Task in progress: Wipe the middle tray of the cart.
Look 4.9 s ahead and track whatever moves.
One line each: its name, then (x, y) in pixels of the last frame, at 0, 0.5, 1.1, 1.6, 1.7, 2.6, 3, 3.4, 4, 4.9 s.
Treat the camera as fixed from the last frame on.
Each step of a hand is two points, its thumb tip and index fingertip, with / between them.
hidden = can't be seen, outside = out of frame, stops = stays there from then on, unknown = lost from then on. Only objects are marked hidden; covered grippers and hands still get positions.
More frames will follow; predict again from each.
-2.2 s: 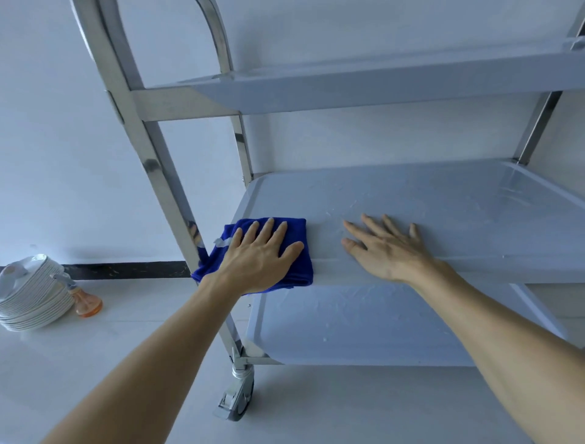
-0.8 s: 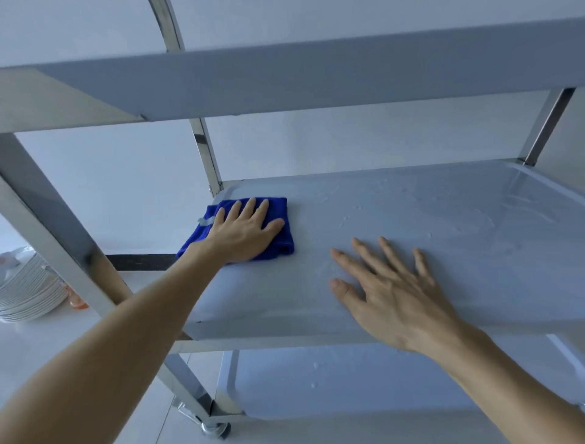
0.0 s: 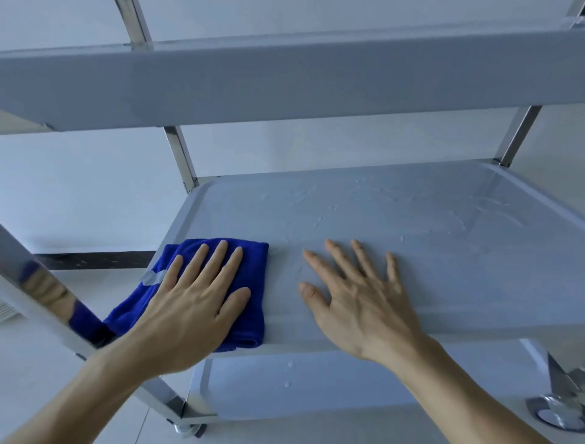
blue cleaning cloth: (201, 295) (194, 284) (308, 292) (239, 232) (272, 236) (319, 220) (261, 193) (284, 196) (355, 208) (361, 196)
left hand: (246, 295)/(239, 291) (235, 279)/(240, 233) (357, 286)/(340, 240) (277, 223)/(262, 198) (312, 229)/(297, 201) (354, 215)/(343, 189) (292, 187)/(280, 170) (315, 190)/(300, 172) (310, 202)/(308, 190) (304, 223)/(296, 209)
right hand: (304, 281)/(311, 240) (352, 246)/(355, 214) (398, 256)/(391, 231) (392, 258)/(386, 230) (393, 255)/(386, 229) (401, 266)/(384, 229) (402, 267)/(386, 235) (391, 265)/(380, 231) (391, 268)/(384, 236) (336, 183)/(354, 181)

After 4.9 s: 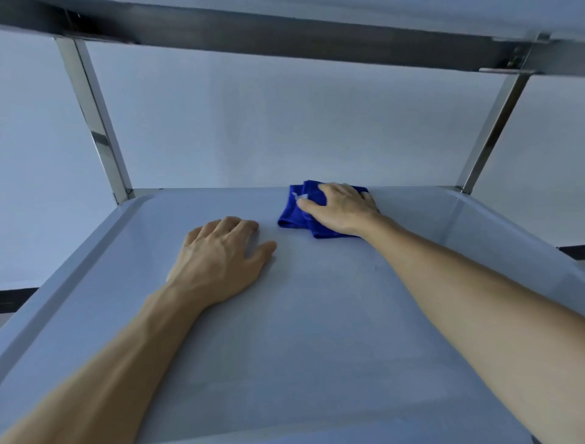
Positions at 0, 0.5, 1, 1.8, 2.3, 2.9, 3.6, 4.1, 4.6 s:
blue cleaning cloth: (327, 210) (327, 220) (373, 206) (354, 256) (460, 274) (427, 321) (481, 305) (508, 246) (454, 277)
left hand: (270, 239)/(258, 224) (273, 237)/(265, 225) (276, 238)/(268, 226) (266, 228)/(263, 221) (265, 230)/(263, 224) (322, 262)/(318, 239) (322, 262)/(320, 239) (324, 267)/(321, 238) (318, 237)/(316, 223)
right hand: (301, 196)/(317, 196) (300, 215)/(299, 196) (345, 197)/(353, 185) (315, 247)/(314, 218) (421, 262)/(407, 232) (377, 312)/(359, 261) (430, 296)/(412, 251) (489, 226)/(490, 216) (440, 263)/(416, 231)

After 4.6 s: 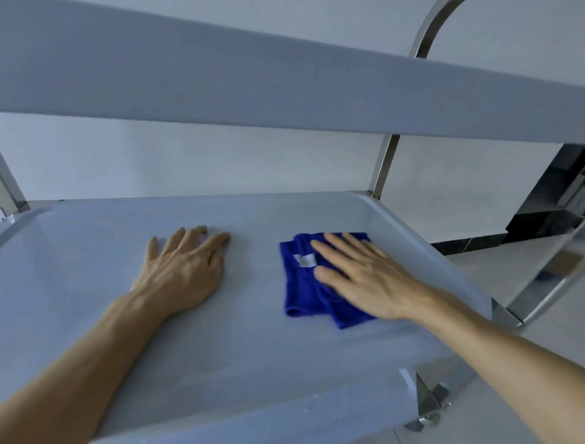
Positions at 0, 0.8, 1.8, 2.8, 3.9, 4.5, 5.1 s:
blue cleaning cloth: (335, 277) (274, 237) (389, 290) (401, 332) (322, 340) (314, 332) (283, 370)
left hand: (219, 247)/(225, 232) (214, 245)/(221, 228) (214, 243)/(221, 226) (191, 316)/(194, 304) (179, 329)/(200, 295) (169, 315)/(195, 309) (221, 311)/(243, 290)
right hand: (322, 266)/(315, 236) (250, 235)/(253, 208) (381, 291)/(371, 250) (396, 392)/(383, 290) (305, 353)/(297, 312) (290, 347)/(290, 308) (346, 252)/(335, 249)

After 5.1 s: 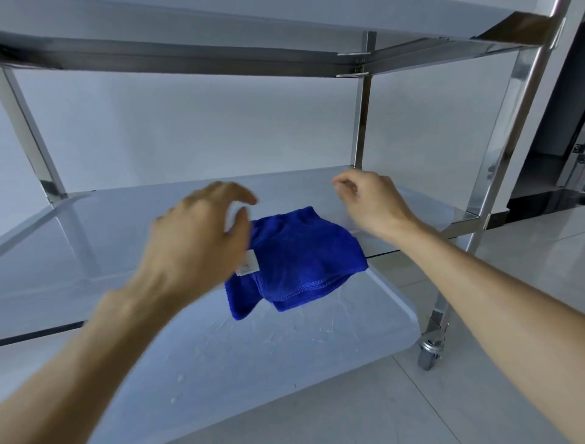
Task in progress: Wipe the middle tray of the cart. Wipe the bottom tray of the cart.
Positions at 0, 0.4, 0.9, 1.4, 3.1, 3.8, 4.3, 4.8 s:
blue cleaning cloth: (294, 259) (257, 257) (135, 278) (87, 288) outside outside outside outside
left hand: (240, 207)/(255, 197) (299, 275)/(299, 217) (178, 317)/(170, 253) (112, 323)/(126, 256) outside (23, 370)/outside (10, 359)/outside (1, 336)/outside
right hand: (339, 185)/(331, 189) (333, 204)/(323, 212) (327, 209)/(320, 216) (329, 212)/(324, 218) (34, 277)/(68, 278) (20, 282)/(85, 266) (20, 285)/(91, 262) (27, 283)/(94, 260)

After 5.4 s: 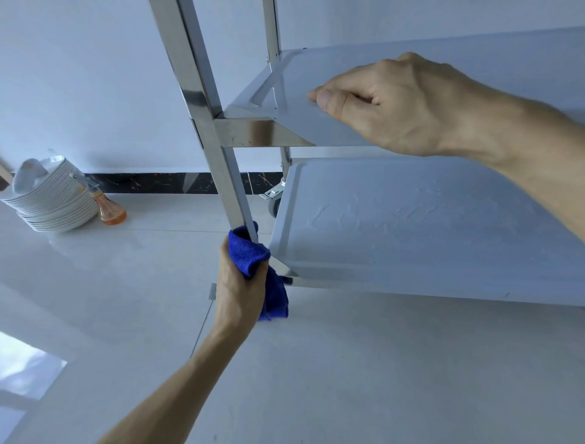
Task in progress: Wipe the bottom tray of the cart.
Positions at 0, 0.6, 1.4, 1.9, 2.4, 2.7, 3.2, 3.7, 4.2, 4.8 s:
blue cleaning cloth: (259, 273) (341, 342) (359, 198) (370, 269) (355, 265) (295, 261) (330, 264) (299, 223) (330, 233) (359, 242)
left hand: (262, 259)/(254, 231) (349, 300)/(337, 301) (335, 208)/(354, 196) (347, 321)/(360, 299) (416, 280)/(395, 243) (333, 255)/(310, 250) (375, 275)/(361, 245) (332, 218)/(321, 202) (366, 236)/(355, 212) (401, 246)/(384, 219)
right hand: (324, 87)/(334, 105) (431, 218)/(409, 214) (394, 204)/(388, 195) (435, 291)/(399, 281) (437, 255)/(431, 236) (434, 256)/(427, 238) (436, 256)/(429, 238) (432, 260)/(425, 244) (435, 264)/(427, 246) (443, 286)/(431, 262)

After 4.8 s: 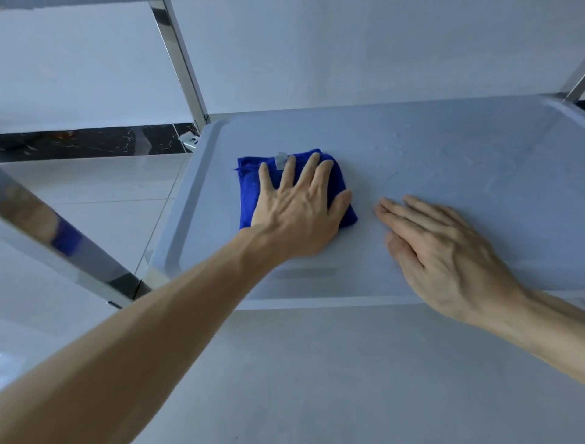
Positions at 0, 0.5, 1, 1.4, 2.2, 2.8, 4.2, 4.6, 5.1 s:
blue cleaning cloth: (294, 192) (217, 155) (320, 158) (256, 145) (351, 169) (424, 241) (554, 271) (446, 269) (445, 166)
left hand: (345, 191)/(325, 161) (259, 144)/(237, 133) (348, 161)/(348, 137) (295, 136)/(280, 121) (280, 197)/(278, 174) (275, 197)/(276, 173) (279, 196)/(279, 177) (349, 194)/(347, 171) (341, 192)/(330, 166)
right hand: (393, 236)/(382, 209) (392, 269)/(374, 238) (395, 271)/(380, 238) (388, 271)/(376, 238) (334, 125)/(326, 128) (396, 238)/(369, 199) (527, 268)/(484, 227) (420, 274)/(391, 224) (402, 160)/(417, 145)

